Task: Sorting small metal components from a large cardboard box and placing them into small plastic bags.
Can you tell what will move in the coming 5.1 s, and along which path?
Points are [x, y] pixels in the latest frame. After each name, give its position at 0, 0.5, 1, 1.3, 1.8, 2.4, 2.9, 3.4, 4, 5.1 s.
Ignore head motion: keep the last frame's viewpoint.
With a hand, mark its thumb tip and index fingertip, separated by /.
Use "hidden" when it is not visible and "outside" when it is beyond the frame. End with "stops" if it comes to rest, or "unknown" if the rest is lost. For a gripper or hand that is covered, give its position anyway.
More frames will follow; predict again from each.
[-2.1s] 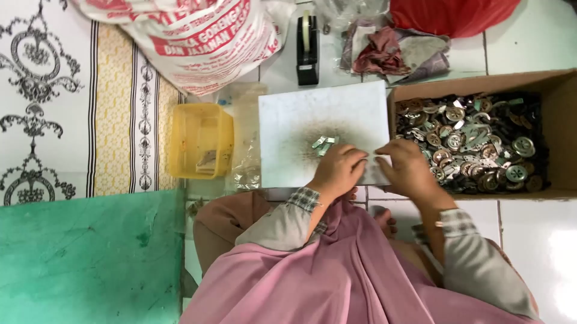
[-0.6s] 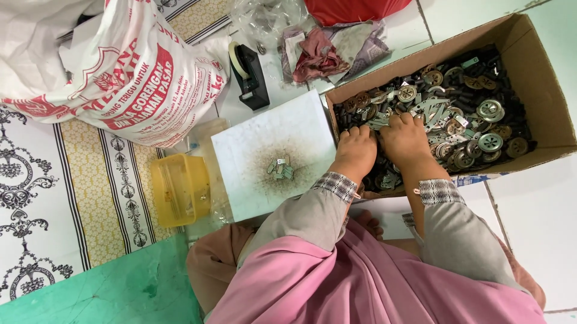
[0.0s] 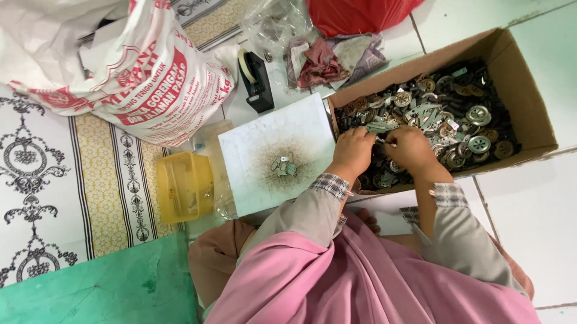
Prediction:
small flat metal piece: hidden [370, 155] [288, 170] [279, 164] hidden hidden hidden hidden hidden hidden
small flat metal piece: hidden [375, 157] [306, 164] [288, 159] [292, 162] hidden hidden hidden hidden hidden
left hand: [368, 145]/[371, 140] [372, 160]/[369, 153] [285, 173]/[284, 169] [273, 161]/[273, 159] [278, 166]/[277, 160] [372, 153]/[369, 151] [369, 153]/[366, 157] [364, 146]/[370, 143] [366, 154]/[364, 158] [297, 173]/[296, 171]
right hand: [384, 146]/[388, 142] [376, 157]/[376, 154] [311, 167]/[313, 163] [294, 157]/[292, 156] [298, 164]/[293, 161] [388, 139]/[386, 136] [385, 148]/[389, 144] [376, 150]/[376, 145] [373, 141]/[367, 134] [316, 162]/[312, 157]

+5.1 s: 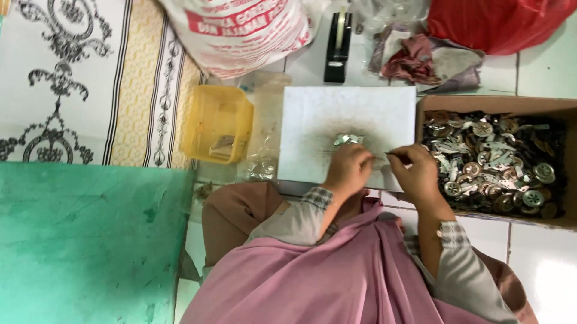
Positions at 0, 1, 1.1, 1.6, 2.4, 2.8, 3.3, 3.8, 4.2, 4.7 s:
left hand: [370, 161]/[370, 159] [356, 145]/[358, 139] [371, 147]/[372, 142] [442, 174]/[441, 172] [439, 171]/[432, 174] [439, 171]/[435, 173] [436, 171]/[431, 172] [453, 176]/[449, 166] [441, 173]/[446, 163] [445, 175]/[447, 166]
right hand: [390, 158]/[391, 152] [365, 141]/[364, 138] [377, 147]/[375, 142] [464, 162]/[464, 159] [472, 172]/[471, 170] [461, 183]/[477, 167] [424, 174]/[427, 167] [515, 175]/[521, 162] [451, 165]/[448, 152] [512, 183]/[511, 175]

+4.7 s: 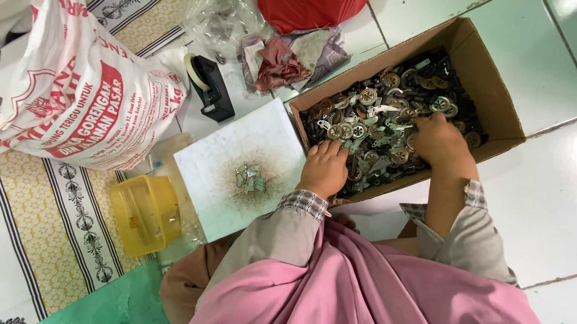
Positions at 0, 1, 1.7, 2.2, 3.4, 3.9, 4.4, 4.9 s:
small flat metal piece: hidden hidden [354, 157] [364, 171] [369, 168] [367, 166] [360, 179] [282, 207]
small flat metal piece: hidden hidden hidden hidden hidden hidden [378, 155] [314, 189]
left hand: [344, 163]/[345, 152] [343, 165]/[344, 159] [351, 162]/[355, 157] [365, 182]/[365, 173] [362, 175]/[363, 169] [366, 173]/[364, 169] [356, 180]/[360, 173] [279, 216]/[279, 207]
right hand: [418, 133]/[417, 123] [375, 129]/[376, 123] [373, 167]/[373, 153] [371, 177]/[372, 160] [379, 171]/[376, 162] [377, 172]/[375, 161] [384, 161]/[377, 149] [325, 193]/[318, 189]

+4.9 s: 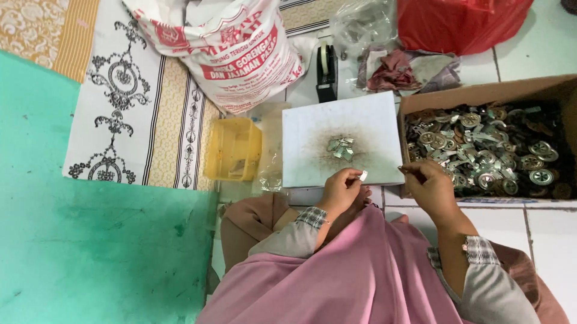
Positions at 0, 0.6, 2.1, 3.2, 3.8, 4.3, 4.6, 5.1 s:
small flat metal piece: [363, 176] [334, 158] hidden hidden hidden hidden hidden hidden
small flat metal piece: [400, 168] [343, 155] hidden hidden hidden hidden hidden hidden
small flat metal piece: hidden hidden hidden hidden hidden [388, 169] [341, 160] hidden
left hand: [358, 181]/[361, 174] [328, 159]/[330, 155] [433, 161]/[433, 161] [455, 147]/[452, 142] [459, 153]/[457, 152] [384, 170]/[386, 168] [335, 161]/[337, 158] [340, 166]/[339, 163]
right hand: [409, 175]/[405, 169] [347, 156]/[342, 153] [462, 162]/[470, 160] [465, 162]/[467, 156] [467, 157]/[469, 154] [416, 161]/[414, 155] [355, 158]/[352, 155] [356, 163]/[349, 159]

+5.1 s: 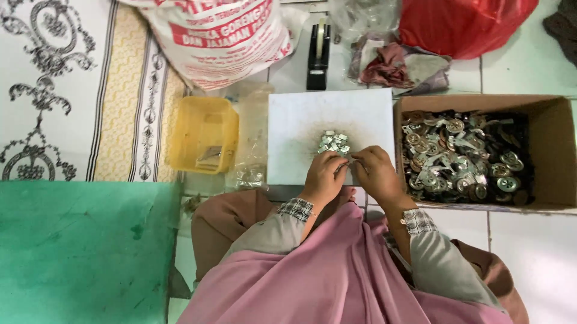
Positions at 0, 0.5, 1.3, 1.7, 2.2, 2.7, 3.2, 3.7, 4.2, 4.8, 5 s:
small flat metal piece: hidden hidden hidden hidden hidden [454, 167] [382, 201] [329, 161] hidden hidden hidden
left hand: [345, 165]/[345, 162] [447, 173]/[447, 173] [452, 165]/[452, 164] [464, 161]/[466, 162] [446, 166]/[448, 165] [450, 169]/[450, 164] [377, 201]/[379, 196] [324, 166]/[325, 164] [319, 163]/[318, 162] [264, 177]/[259, 180] [247, 168]/[246, 169]
right hand: [359, 162]/[353, 157] [493, 164]/[489, 156] [473, 166]/[475, 163] [488, 153]/[492, 150] [492, 155]/[492, 152] [476, 176]/[479, 171] [389, 200]/[388, 195] [347, 159]/[347, 156] [352, 165]/[354, 164] [316, 215]/[321, 210] [313, 218]/[317, 211]

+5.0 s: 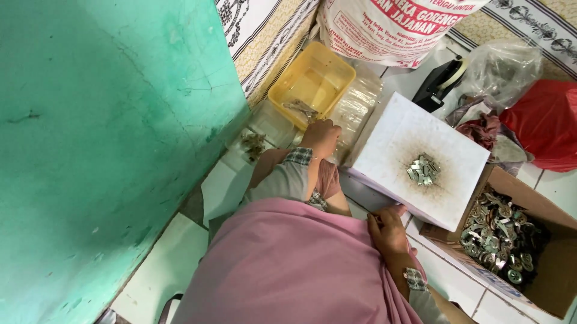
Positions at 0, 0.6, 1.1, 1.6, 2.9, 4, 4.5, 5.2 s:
small clear plastic bag: hidden hidden [374, 166] [391, 228] [430, 240] [417, 232] [415, 236] [430, 230]
left hand: [333, 138]/[331, 139] [346, 137]/[346, 139] [342, 186]/[345, 185] [366, 209]/[365, 207] [414, 239]/[420, 233] [411, 229]/[418, 239] [407, 218]/[418, 220] [418, 222]/[437, 223]
right hand: [367, 216]/[373, 212] [354, 204]/[356, 204] [369, 211]/[376, 197] [419, 235]/[405, 212] [429, 256]/[432, 259] [411, 245]/[419, 248] [412, 249]/[429, 242] [420, 258]/[427, 244]

